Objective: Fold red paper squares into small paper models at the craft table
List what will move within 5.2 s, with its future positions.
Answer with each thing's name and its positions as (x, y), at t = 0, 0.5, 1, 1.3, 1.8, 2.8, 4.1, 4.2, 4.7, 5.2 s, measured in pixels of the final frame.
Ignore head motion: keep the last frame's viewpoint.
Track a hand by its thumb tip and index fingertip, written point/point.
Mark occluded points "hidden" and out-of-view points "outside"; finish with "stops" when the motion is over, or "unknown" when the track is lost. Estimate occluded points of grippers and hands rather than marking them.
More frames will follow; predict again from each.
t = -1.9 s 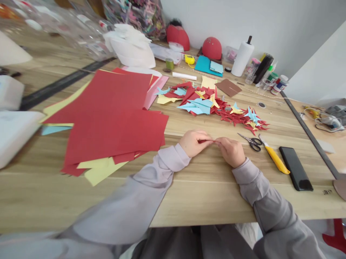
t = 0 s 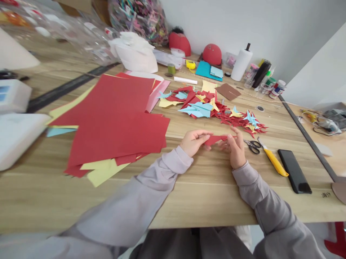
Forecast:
left hand: (214, 136)/(214, 134) (212, 134)/(211, 133) (217, 148)/(219, 140) (215, 145)/(217, 143) (217, 144)/(215, 144) (217, 144)/(212, 143) (218, 146)/(214, 143) (218, 147)/(214, 143) (219, 146)/(214, 145) (216, 145)/(211, 144)
right hand: (228, 135)/(228, 129) (220, 140)/(218, 128) (219, 138)/(219, 138) (218, 140)/(218, 139) (215, 143)/(218, 142) (215, 144)/(218, 142) (217, 143)/(221, 142) (216, 143)/(221, 142) (216, 145)/(221, 143) (214, 145)/(219, 144)

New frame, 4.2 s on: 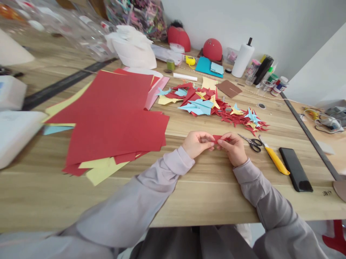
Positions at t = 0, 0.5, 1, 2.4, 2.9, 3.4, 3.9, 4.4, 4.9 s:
red paper airplane: (217, 138) (217, 139) (216, 139) (217, 138) (217, 140) (213, 131) (217, 141) (214, 138) (212, 137)
left hand: (218, 145)/(215, 141) (220, 144)/(214, 143) (216, 143)/(212, 142) (215, 140)/(209, 134) (214, 143)/(215, 146) (215, 138)/(205, 133) (218, 139)/(218, 134) (216, 137)/(213, 133) (217, 140)/(213, 133)
right hand: (217, 141)/(221, 140) (217, 142)/(222, 141) (214, 143)/(220, 142) (219, 139)/(217, 127) (217, 140)/(215, 129) (218, 139)/(218, 134) (220, 138)/(217, 137) (214, 145)/(213, 141) (215, 141)/(215, 142)

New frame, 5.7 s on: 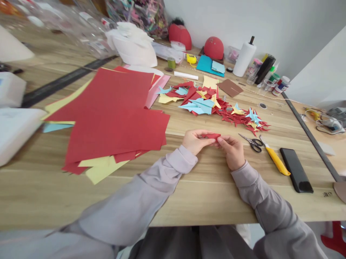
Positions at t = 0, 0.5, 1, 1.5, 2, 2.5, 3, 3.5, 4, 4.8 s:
red paper airplane: (213, 136) (213, 136) (213, 136) (212, 136) (212, 136) (212, 137) (213, 137) (221, 137) (224, 137) (224, 135)
left hand: (219, 141)/(215, 133) (218, 141)/(214, 133) (217, 142)/(214, 133) (219, 141)/(213, 133) (217, 141)/(212, 132) (218, 142)/(213, 133) (219, 141)/(214, 133) (215, 136)/(213, 132) (220, 144)/(218, 140) (217, 137)/(218, 139)
right hand: (218, 139)/(218, 139) (217, 139)/(219, 140) (216, 139)/(219, 140) (217, 139)/(219, 140) (217, 139)/(219, 139) (216, 141)/(221, 135) (219, 139)/(219, 133) (227, 134)/(227, 132) (234, 130)/(230, 129) (217, 139)/(217, 141)

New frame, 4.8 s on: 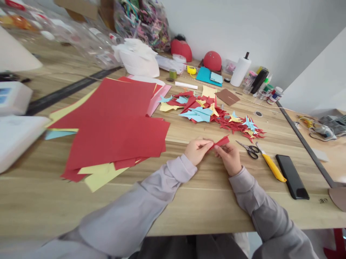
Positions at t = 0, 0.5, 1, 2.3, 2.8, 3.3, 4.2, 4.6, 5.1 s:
red paper airplane: (222, 142) (224, 143) (220, 152) (228, 148) (233, 147) (231, 146) (228, 145) (227, 143) (222, 143)
left hand: (215, 144)/(216, 146) (217, 147)/(214, 138) (217, 148)/(213, 146) (213, 143)/(214, 142) (210, 140)/(210, 140) (213, 144)/(210, 142) (219, 153)/(216, 147) (218, 148)/(215, 145) (214, 142)/(210, 139)
right hand: (215, 146)/(216, 148) (215, 152)/(217, 148) (222, 161)/(215, 154) (230, 154)/(228, 154) (234, 154)/(232, 153) (232, 155)/(230, 153) (219, 149)/(224, 148) (219, 147)/(222, 147) (218, 147)/(217, 143)

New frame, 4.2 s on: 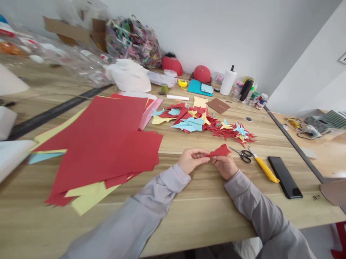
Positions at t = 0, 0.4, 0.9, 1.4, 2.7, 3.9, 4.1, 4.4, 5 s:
red paper airplane: (220, 152) (219, 150) (215, 150) (213, 152) (216, 148) (208, 121) stops
small red paper sheet: (145, 150) (145, 150) (145, 150) (145, 150) (145, 150) (145, 150) (139, 143) (145, 142) (213, 158)
left hand: (212, 161)/(209, 155) (211, 156)/(208, 153) (206, 151)/(203, 147) (207, 153)/(203, 140) (195, 138)/(196, 135) (182, 143)/(181, 138) (167, 143)/(159, 140) (162, 144)/(158, 147) (203, 147)/(201, 150)
right hand: (212, 157)/(216, 155) (212, 154)/(215, 154) (211, 155)/(210, 151) (209, 157)/(210, 154) (215, 152)/(216, 157) (222, 154)/(221, 152) (222, 153)/(221, 152) (222, 153)/(220, 153) (224, 152)/(218, 149)

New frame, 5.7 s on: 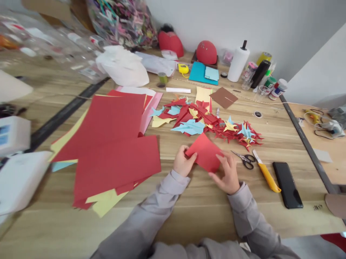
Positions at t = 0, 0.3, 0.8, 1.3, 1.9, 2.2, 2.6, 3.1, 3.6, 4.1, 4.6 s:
small red paper sheet: (206, 153) (203, 154) (211, 160) (211, 160) (211, 160) (211, 162) stops
left hand: (196, 152)/(189, 151) (197, 155)/(192, 145) (195, 167)/(202, 167) (200, 168)/(204, 167) (202, 176)/(207, 167) (207, 180)/(206, 168) stops
right hand: (210, 173)/(215, 156) (220, 170)/(209, 162) (225, 169)/(218, 160) (214, 174)/(209, 172) (216, 163)/(217, 167) (216, 164)/(217, 163) (218, 167)/(216, 163) (218, 164)/(216, 162) stops

